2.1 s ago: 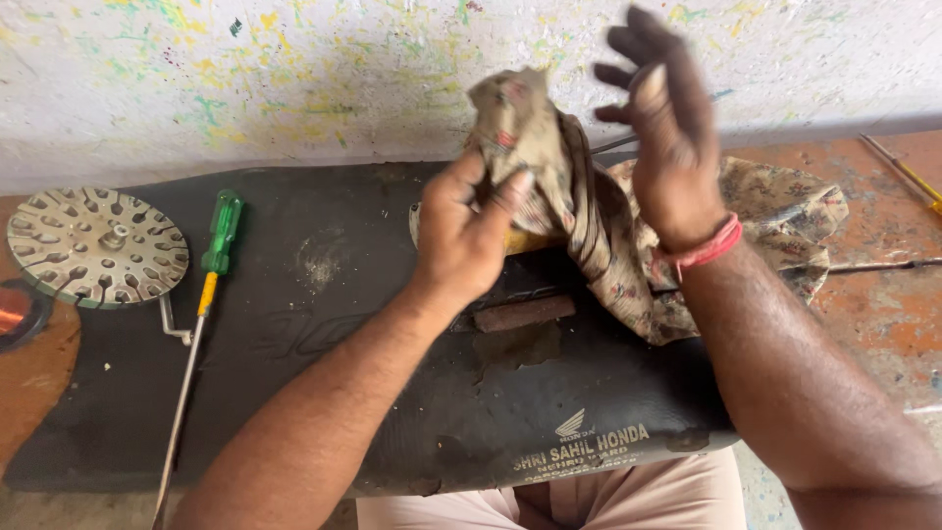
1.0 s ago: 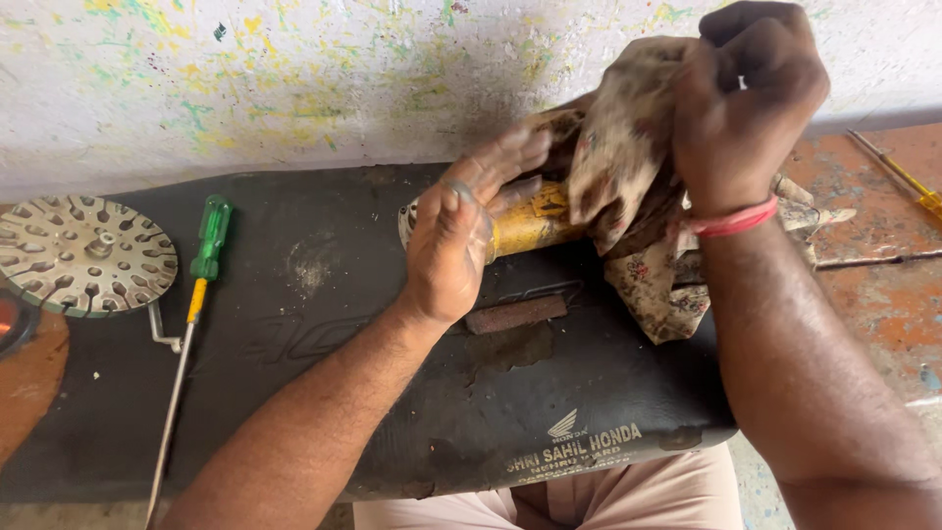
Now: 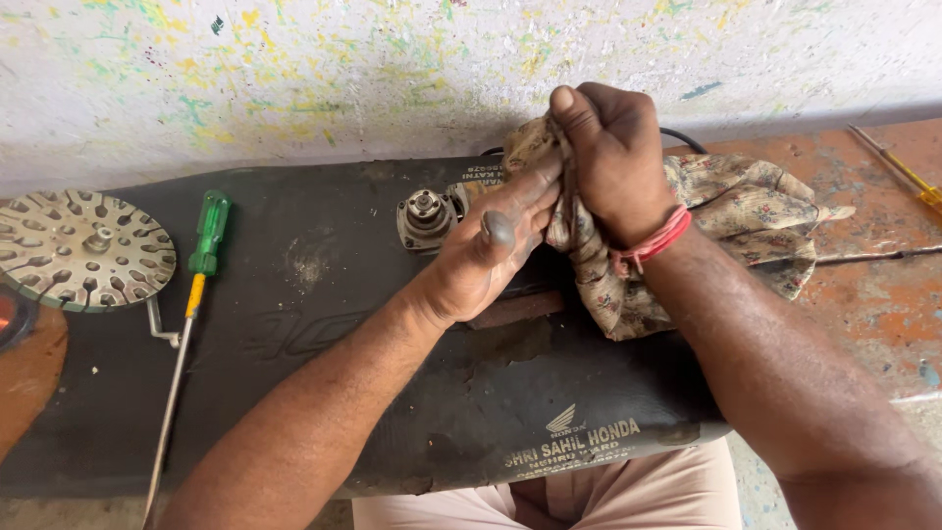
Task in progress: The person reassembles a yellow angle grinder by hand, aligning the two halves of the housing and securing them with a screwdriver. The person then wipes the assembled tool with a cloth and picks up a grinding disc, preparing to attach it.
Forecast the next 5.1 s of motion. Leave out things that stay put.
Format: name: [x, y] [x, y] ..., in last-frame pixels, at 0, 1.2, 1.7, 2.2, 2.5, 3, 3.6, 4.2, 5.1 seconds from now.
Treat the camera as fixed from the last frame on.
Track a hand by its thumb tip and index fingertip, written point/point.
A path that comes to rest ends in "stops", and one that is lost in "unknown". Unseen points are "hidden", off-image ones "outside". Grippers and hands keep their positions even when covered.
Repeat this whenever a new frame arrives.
dirty floral cloth: [684, 221] [664, 215] [671, 207] [661, 219] [690, 222] [647, 228] [642, 219] [773, 166] [816, 205]
yellow angle grinder: [478, 211] [478, 211] [478, 211] [478, 211] [478, 211] [478, 211] [478, 211] [478, 211] [563, 209]
left hand: [491, 220]/[573, 146] [369, 179]/[427, 81] [416, 184]/[480, 88] [369, 162]/[468, 85] [375, 166]/[481, 92] [395, 183]/[472, 98] [340, 176]/[413, 73] [398, 118]/[374, 71] [484, 191]/[488, 206]
right hand: [560, 96]/[557, 137] [476, 280]/[439, 255] [487, 213]/[467, 165] [470, 309]/[435, 307] [525, 197]/[511, 165] [469, 287]/[442, 276] [477, 240]/[458, 198] [770, 50]/[785, 12] [557, 260]/[537, 179]

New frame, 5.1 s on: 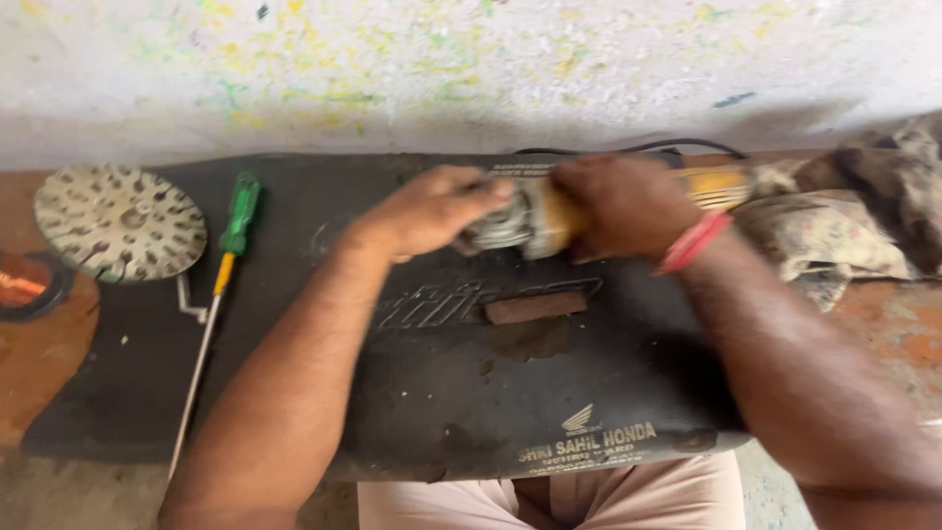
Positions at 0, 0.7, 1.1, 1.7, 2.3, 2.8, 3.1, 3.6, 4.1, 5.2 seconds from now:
yellow angle grinder: [589, 206] [683, 176] [699, 175] [699, 175] [699, 175] [699, 175] [699, 175] [699, 175] [706, 229] [728, 236]
slotted round metal disc with shaft: [121, 222] [121, 222] [116, 226] [480, 217] stops
brown sandpaper strip: [536, 306] [536, 306] [529, 309] [542, 300] [531, 188] [489, 257] [520, 299] [545, 303] stops
left hand: [511, 186]/[512, 202] [114, 154]/[26, 136] [83, 181]/[46, 193] [488, 164]/[460, 156] [477, 183]/[502, 177] [457, 156]/[480, 176] [466, 148]/[479, 165] [466, 142]/[498, 173] [460, 153]/[492, 177] [434, 142]/[456, 168]
right hand: [578, 258]/[562, 177] [648, 202]/[638, 122] [529, 320]/[525, 289] [550, 297]/[555, 291] [552, 216]/[533, 195] [516, 305]/[489, 264] [535, 335]/[499, 306] [660, 71]/[639, 116] [615, 178]/[631, 182] [661, 225]/[650, 164]

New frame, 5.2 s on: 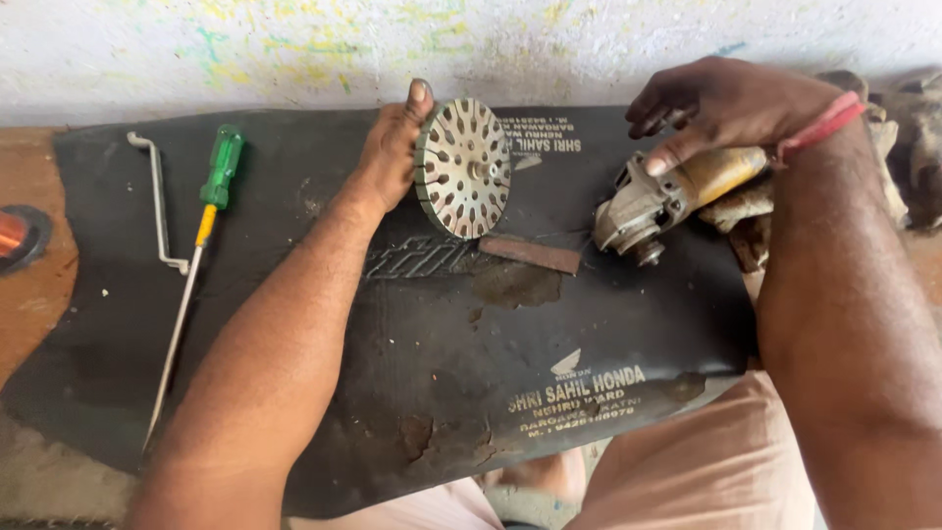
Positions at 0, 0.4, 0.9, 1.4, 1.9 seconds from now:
yellow angle grinder: [706, 177] [704, 166] [676, 110] stops
brown sandpaper strip: [530, 253] [530, 253] [530, 253] [508, 248] [507, 169]
left hand: [414, 96]/[439, 131] [460, 132]/[444, 115] [432, 98]/[459, 103] [452, 102]/[471, 104] [489, 112]/[452, 94]
right hand: [643, 175]/[631, 118] [627, 97]/[638, 89] [829, 2]/[777, 21] [513, 258]/[511, 234] [514, 179]/[506, 126]

